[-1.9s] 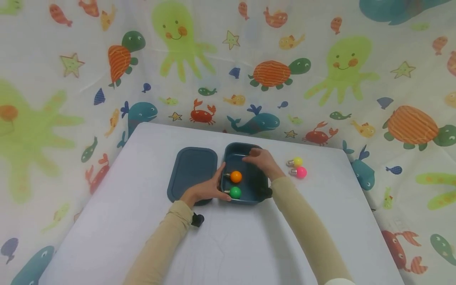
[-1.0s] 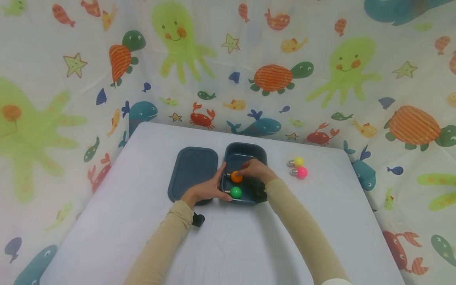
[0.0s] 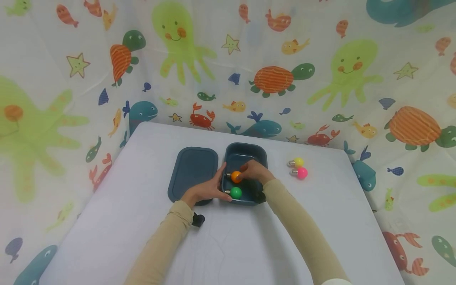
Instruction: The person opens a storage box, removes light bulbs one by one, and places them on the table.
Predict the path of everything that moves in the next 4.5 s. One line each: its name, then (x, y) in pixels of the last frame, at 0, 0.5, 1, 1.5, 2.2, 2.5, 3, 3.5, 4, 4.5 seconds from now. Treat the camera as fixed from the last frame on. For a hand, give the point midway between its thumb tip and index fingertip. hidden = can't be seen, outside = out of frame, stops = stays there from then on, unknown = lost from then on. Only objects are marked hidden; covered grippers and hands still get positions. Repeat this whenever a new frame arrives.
orange light bulb: (235, 177) (236, 176) (237, 174) (245, 158) (262, 150) (273, 151) (286, 157) (299, 164) (303, 176) (302, 182)
right hand: (235, 175) (235, 176) (236, 174) (245, 158) (262, 148) (273, 150) (287, 156) (298, 165) (306, 176) (304, 182)

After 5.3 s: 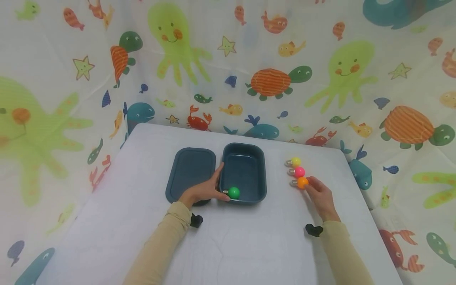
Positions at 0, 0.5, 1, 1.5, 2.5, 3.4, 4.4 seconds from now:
right hand: (305, 180) (306, 169) (293, 155) (276, 147) (250, 149) (233, 159) (227, 179)

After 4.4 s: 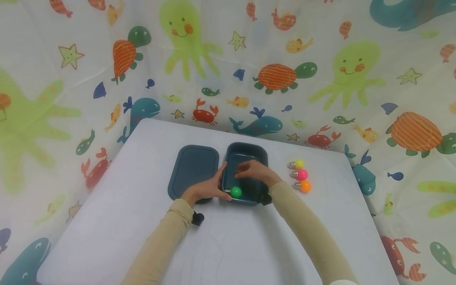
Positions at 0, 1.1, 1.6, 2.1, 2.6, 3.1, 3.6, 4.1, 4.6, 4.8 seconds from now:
green light bulb: (235, 192) (235, 192) (234, 193) (236, 184) (246, 174) (258, 164) (271, 162) (283, 168) (293, 174) (297, 176)
right hand: (232, 172) (231, 191) (232, 192) (234, 183) (243, 171) (256, 159) (271, 158) (284, 164) (293, 171) (297, 172)

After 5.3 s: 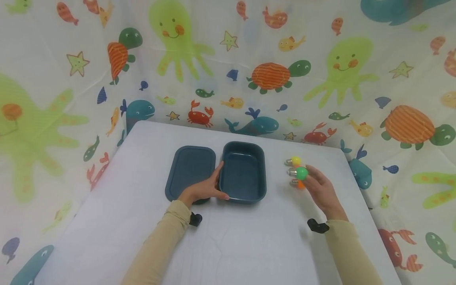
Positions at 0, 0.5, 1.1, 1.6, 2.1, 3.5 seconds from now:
green light bulb: (300, 173) (303, 177) (304, 184) (303, 190) (302, 193) (304, 196)
right hand: (301, 170) (306, 174) (306, 181) (305, 188) (304, 191) (306, 193)

